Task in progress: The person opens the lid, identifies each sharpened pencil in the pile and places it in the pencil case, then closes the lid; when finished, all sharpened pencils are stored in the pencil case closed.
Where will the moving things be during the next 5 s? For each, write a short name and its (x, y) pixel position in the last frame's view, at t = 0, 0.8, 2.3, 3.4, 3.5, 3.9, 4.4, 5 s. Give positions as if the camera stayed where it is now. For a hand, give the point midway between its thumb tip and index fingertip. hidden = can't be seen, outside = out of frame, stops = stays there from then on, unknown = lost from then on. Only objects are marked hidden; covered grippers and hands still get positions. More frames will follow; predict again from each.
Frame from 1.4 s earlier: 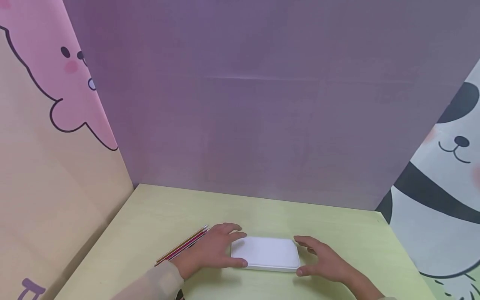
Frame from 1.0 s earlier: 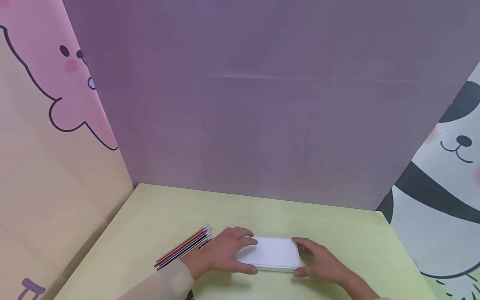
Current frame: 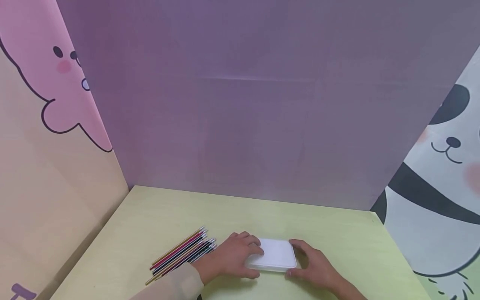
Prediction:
white plastic pencil case: (263, 255) (262, 253) (260, 255) (258, 243) stops
left hand: (269, 259) (269, 254) (253, 245) (242, 212) (242, 211) (240, 210) (241, 210) (231, 211)

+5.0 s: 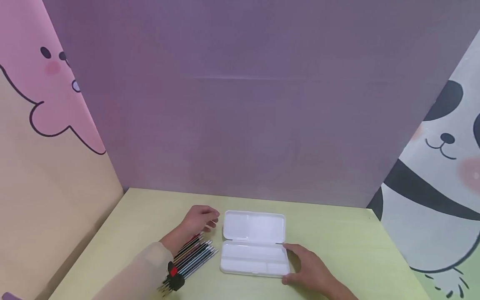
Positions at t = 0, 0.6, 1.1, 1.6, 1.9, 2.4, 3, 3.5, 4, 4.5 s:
yellow pencil: (176, 247) (176, 247) (176, 247) (174, 248) (174, 248) (174, 248) (173, 245) (202, 228) (240, 230) (255, 244)
left hand: (228, 212) (192, 230) (189, 241) (188, 241) (188, 241) (188, 242) (189, 238) (211, 224) (248, 228) (264, 240)

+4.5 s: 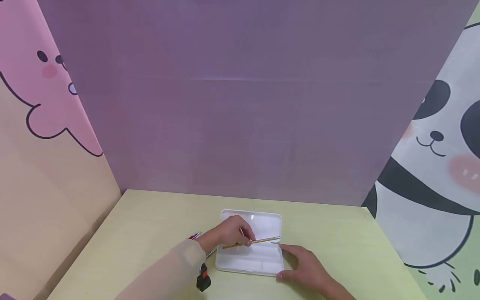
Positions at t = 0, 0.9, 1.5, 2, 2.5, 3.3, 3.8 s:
yellow pencil: (251, 242) (246, 240) (210, 233) (177, 240) (169, 243) (165, 249) (162, 251)
left hand: (260, 239) (254, 238) (221, 230) (192, 234) (181, 240) (181, 244) (192, 240)

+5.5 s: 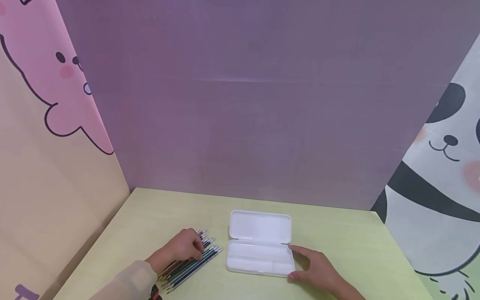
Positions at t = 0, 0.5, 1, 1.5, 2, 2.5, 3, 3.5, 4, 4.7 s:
black pencil: hidden (191, 258) (192, 254) (202, 245) (237, 238) (260, 242) (259, 251) (260, 256) stops
left hand: (213, 252) (212, 252) (214, 245) (227, 234) (254, 232) (279, 237) (276, 247) (275, 252) (272, 251) (237, 242)

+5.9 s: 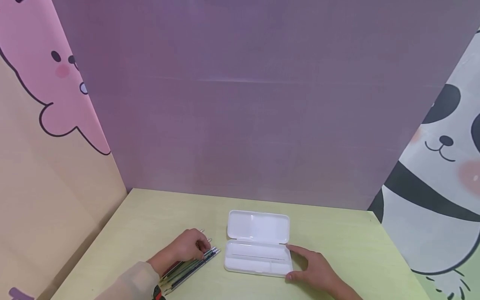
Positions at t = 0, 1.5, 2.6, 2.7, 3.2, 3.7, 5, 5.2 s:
teal pencil: (190, 265) (192, 256) (253, 238) (257, 239) (259, 245) (257, 252) stops
left hand: (217, 250) (219, 242) (276, 230) (281, 231) (279, 241) (277, 247) (273, 248) (269, 243)

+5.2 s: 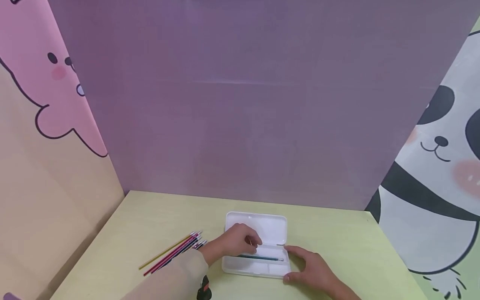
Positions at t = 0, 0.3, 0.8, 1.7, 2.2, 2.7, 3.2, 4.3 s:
dark blue pencil: (192, 271) (192, 271) (192, 271) (190, 272) (189, 271) (189, 269) (192, 261) (251, 240)
left hand: (266, 245) (250, 236) (223, 240) (213, 257) (213, 256) (213, 256) (217, 250) (268, 236)

